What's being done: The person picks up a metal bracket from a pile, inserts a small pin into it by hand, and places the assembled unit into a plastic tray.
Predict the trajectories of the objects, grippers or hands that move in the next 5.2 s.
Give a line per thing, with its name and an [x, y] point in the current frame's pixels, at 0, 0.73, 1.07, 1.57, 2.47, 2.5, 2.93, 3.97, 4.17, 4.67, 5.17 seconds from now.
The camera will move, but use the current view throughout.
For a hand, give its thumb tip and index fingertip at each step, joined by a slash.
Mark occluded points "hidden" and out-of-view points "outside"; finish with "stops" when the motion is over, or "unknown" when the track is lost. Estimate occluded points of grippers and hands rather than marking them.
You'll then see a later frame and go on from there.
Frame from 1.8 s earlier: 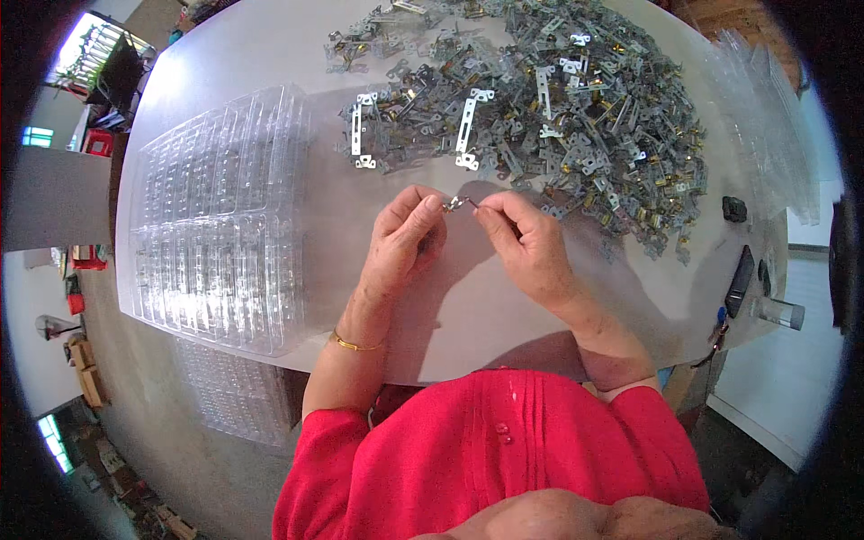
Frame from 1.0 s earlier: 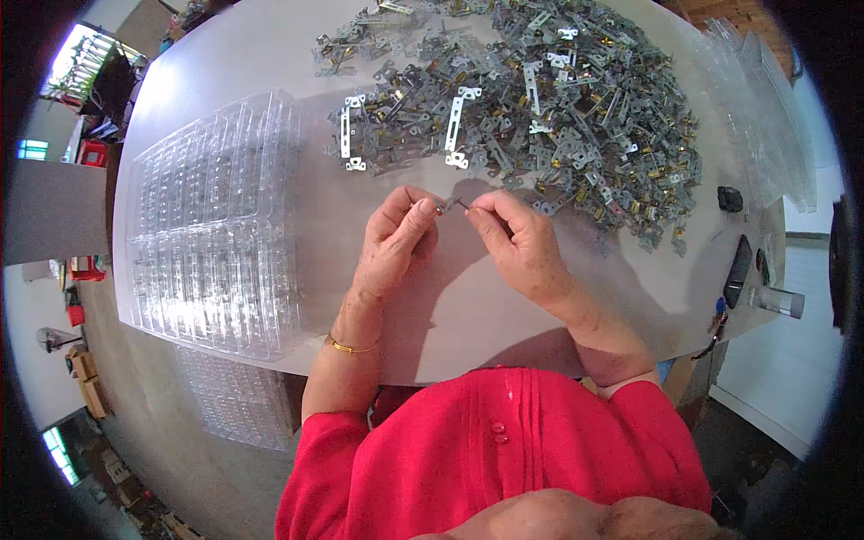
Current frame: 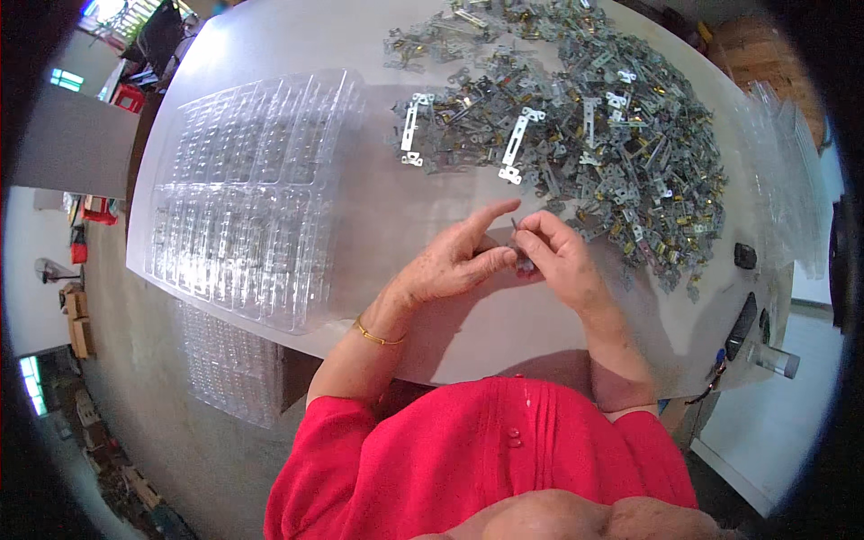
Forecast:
thin metal pin: [514, 224] [526, 220] [547, 202] [513, 218] [500, 229] [501, 228] [526, 211] [505, 225] [504, 232] [516, 220] [544, 202]
slotted metal bracket: [521, 261] [498, 232] [501, 213] [477, 231] [488, 237] [489, 237] [487, 225] [507, 243] [502, 253] [496, 242] [513, 225]
left hand: [513, 257]/[514, 209] [481, 204]/[512, 206] [481, 219]/[504, 196] [479, 213]/[500, 218] [504, 242]/[500, 233] [506, 243]/[500, 232] [488, 222]/[503, 234] [505, 255]/[496, 247] [509, 267]/[501, 253] [507, 255]/[494, 243] [503, 257]/[517, 224]
right hand: [522, 234]/[516, 239] [533, 234]/[530, 226] [552, 215]/[543, 207] [523, 235]/[521, 229] [513, 241]/[519, 227] [513, 242]/[518, 228] [530, 228]/[530, 221] [526, 232]/[514, 229] [518, 235]/[513, 231] [523, 229]/[519, 227] [548, 217]/[549, 210]

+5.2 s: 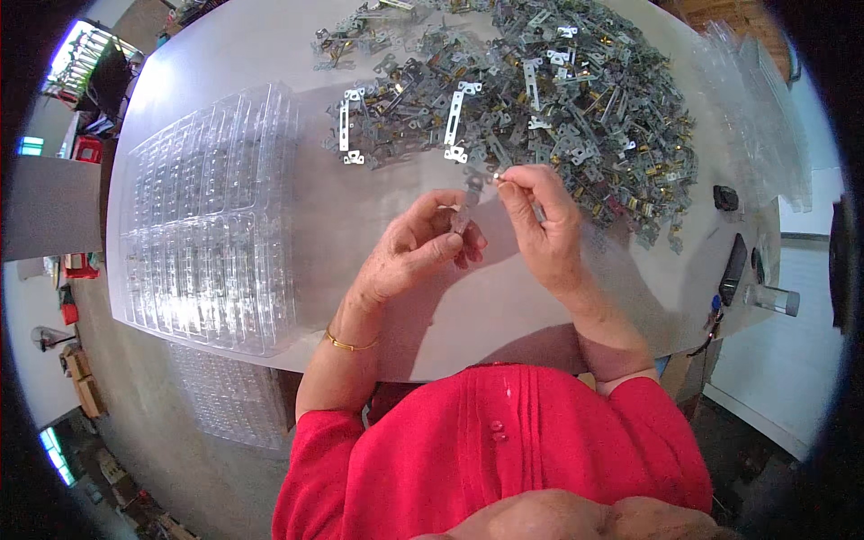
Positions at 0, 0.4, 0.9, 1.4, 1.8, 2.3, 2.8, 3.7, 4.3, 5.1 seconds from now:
thin metal pin: [494, 175] [461, 206] [465, 207] hidden hidden hidden [361, 272] [361, 301] [348, 306] [367, 333]
slotted metal bracket: [466, 205] [455, 198] [462, 201] [479, 204] [491, 211] [463, 198] [108, 215] [137, 186] hidden hidden
left hand: [459, 240]/[471, 203] [458, 232]/[449, 183] [468, 241]/[456, 194] [475, 244]/[474, 212] [490, 240]/[492, 204] [453, 232]/[439, 220] [117, 219]/[117, 217] [138, 193]/[136, 198] [153, 214]/[145, 201] [347, 128]/[332, 133]
right hand: [502, 190]/[501, 183] [479, 218]/[478, 204] [482, 224]/[486, 217] [503, 204]/[499, 195] [508, 189]/[499, 187] [509, 173]/[494, 172] [379, 275]/[376, 268] [379, 300]/[376, 295] [370, 306]/[365, 300] [401, 328]/[385, 326]

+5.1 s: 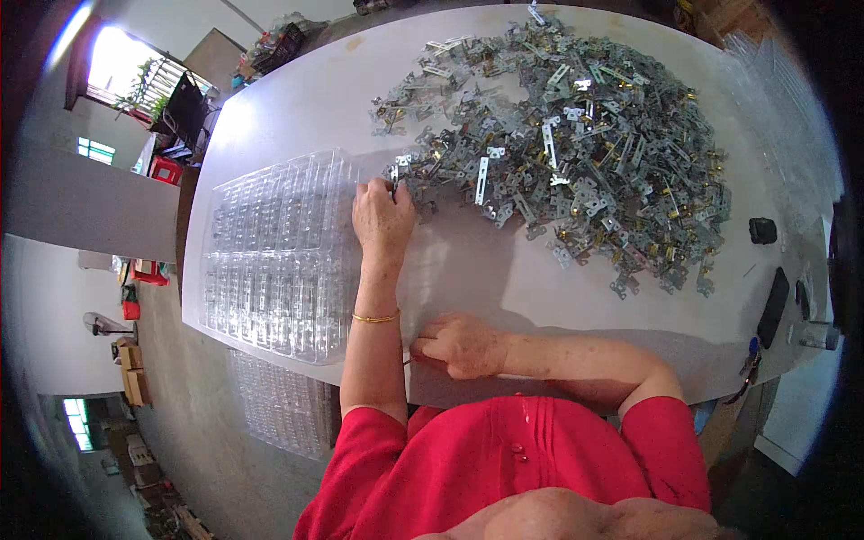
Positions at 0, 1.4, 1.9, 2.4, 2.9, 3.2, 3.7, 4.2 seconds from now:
thin metal pin: [408, 360] [505, 239] [507, 236] [511, 240] [510, 239] [510, 240] [516, 244] hidden
slotted metal bracket: [396, 181] [490, 237] [496, 240] [501, 252] [485, 234] [488, 237] [500, 248] [525, 275]
left hand: [400, 187]/[388, 191] [475, 234]/[482, 249] [486, 240]/[480, 249] [499, 259]/[491, 257] [469, 231]/[476, 248] [474, 235]/[479, 249] [489, 250]/[484, 258] [510, 273]/[505, 275]
right hand: [438, 360]/[423, 356] [514, 253]/[509, 256] [517, 251]/[521, 244] [523, 250]/[526, 246] [518, 254]/[522, 250] [519, 256]/[523, 252] [524, 255]/[523, 251] [532, 253]/[529, 259]

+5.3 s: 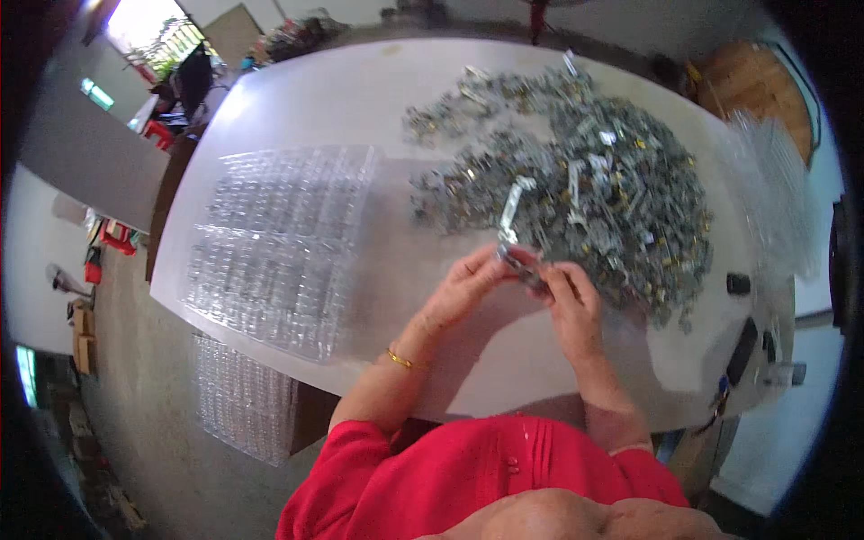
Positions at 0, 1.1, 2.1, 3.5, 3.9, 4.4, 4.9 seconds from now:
thin metal pin: hidden [533, 280] [531, 270] [537, 269] [548, 263] [531, 278] [527, 285]
slotted metal bracket: [521, 267] [520, 275] [506, 273] [508, 286] [528, 283] [519, 270] [520, 281]
left hand: [501, 264]/[520, 256] [515, 275]/[505, 280] [500, 257]/[501, 282] [523, 295]/[509, 291] [522, 298]/[529, 284] [520, 290]/[522, 261] [520, 298]/[529, 263]
right hand: [554, 273]/[546, 273] [537, 288]/[542, 280] [538, 284]/[537, 281] [547, 281]/[546, 274] [552, 276]/[545, 270] [540, 289]/[543, 282] [538, 293]/[542, 289]

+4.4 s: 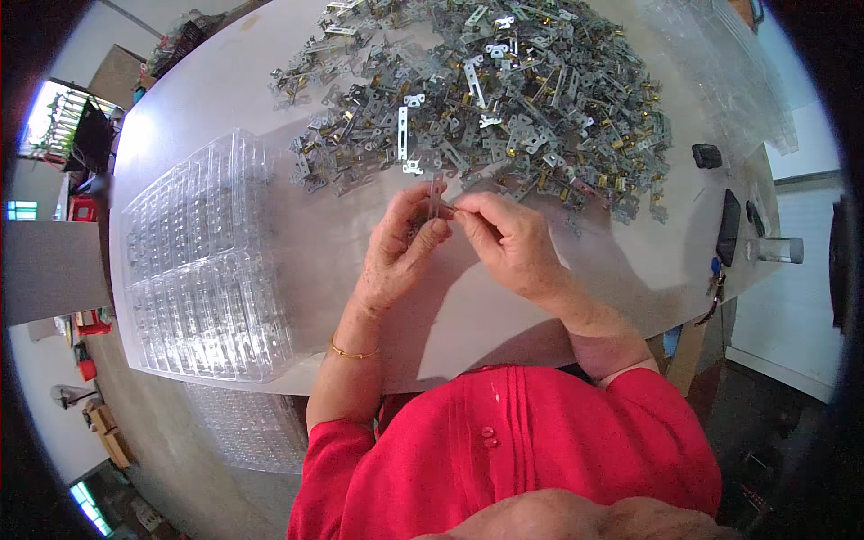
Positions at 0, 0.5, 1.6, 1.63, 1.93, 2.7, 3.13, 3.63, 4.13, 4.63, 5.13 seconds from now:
thin metal pin: [448, 208] [448, 218] [469, 199] [466, 196] [455, 205] [448, 205] [443, 209] [440, 210] [432, 216] [429, 226] [422, 230]
slotted metal bracket: [435, 202] [440, 214] [434, 203] [430, 203] [420, 210] [308, 243] [131, 307] [144, 304] hidden hidden hidden
slotted metal bracket: [404, 134] [404, 134] [404, 134] [404, 134] [404, 134] [404, 134] [404, 134] [404, 134] [404, 134] [404, 134] [401, 116]
left hand: [442, 226]/[436, 190] [447, 232]/[443, 190] [418, 227]/[423, 208] [418, 227]/[423, 210] [423, 228]/[423, 214] [306, 280]/[292, 266] [132, 314]/[133, 314] [147, 311]/[146, 314] [137, 317]/[137, 322] [350, 215]/[342, 208] [406, 133]/[385, 143]
right hand: [464, 218]/[465, 208] [465, 222]/[468, 217] [476, 212]/[473, 205] [479, 210]/[476, 203] [467, 211]/[466, 210] [462, 211]/[460, 212] [456, 215]/[455, 214] [453, 215]/[455, 215] [452, 220]/[452, 216] [447, 232]/[448, 225] [443, 236]/[443, 232]

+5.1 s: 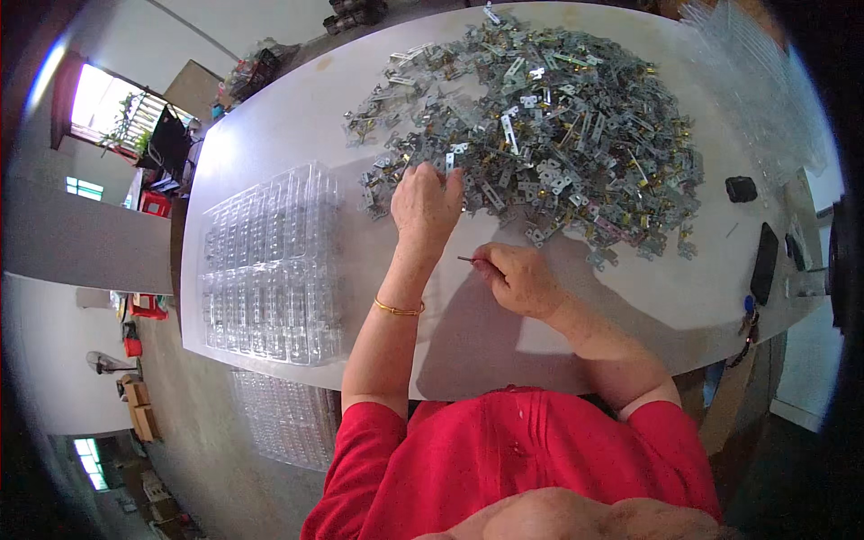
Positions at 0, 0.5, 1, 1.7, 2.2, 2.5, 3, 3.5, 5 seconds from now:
thin metal pin: [464, 259] [465, 259] [479, 241] [482, 243] [478, 243] [502, 222] [485, 237] [481, 237] [490, 235]
slotted metal bracket: [451, 161] [448, 198] [445, 241] [466, 240] [462, 253] [464, 235] [465, 236] [486, 257] [453, 241]
left hand: [456, 175]/[439, 183] [446, 176]/[433, 168] [443, 234]/[458, 216] [463, 240]/[461, 242] [478, 253]/[471, 250] [465, 241]/[466, 245] [456, 236]/[458, 242] [482, 259]/[474, 253] [446, 235]/[461, 241]
right hand: [482, 266]/[483, 262] [481, 266]/[483, 262] [489, 254]/[487, 253] [494, 254]/[494, 245] [493, 250]/[492, 242] [505, 238]/[505, 235] [494, 250]/[497, 244] stops

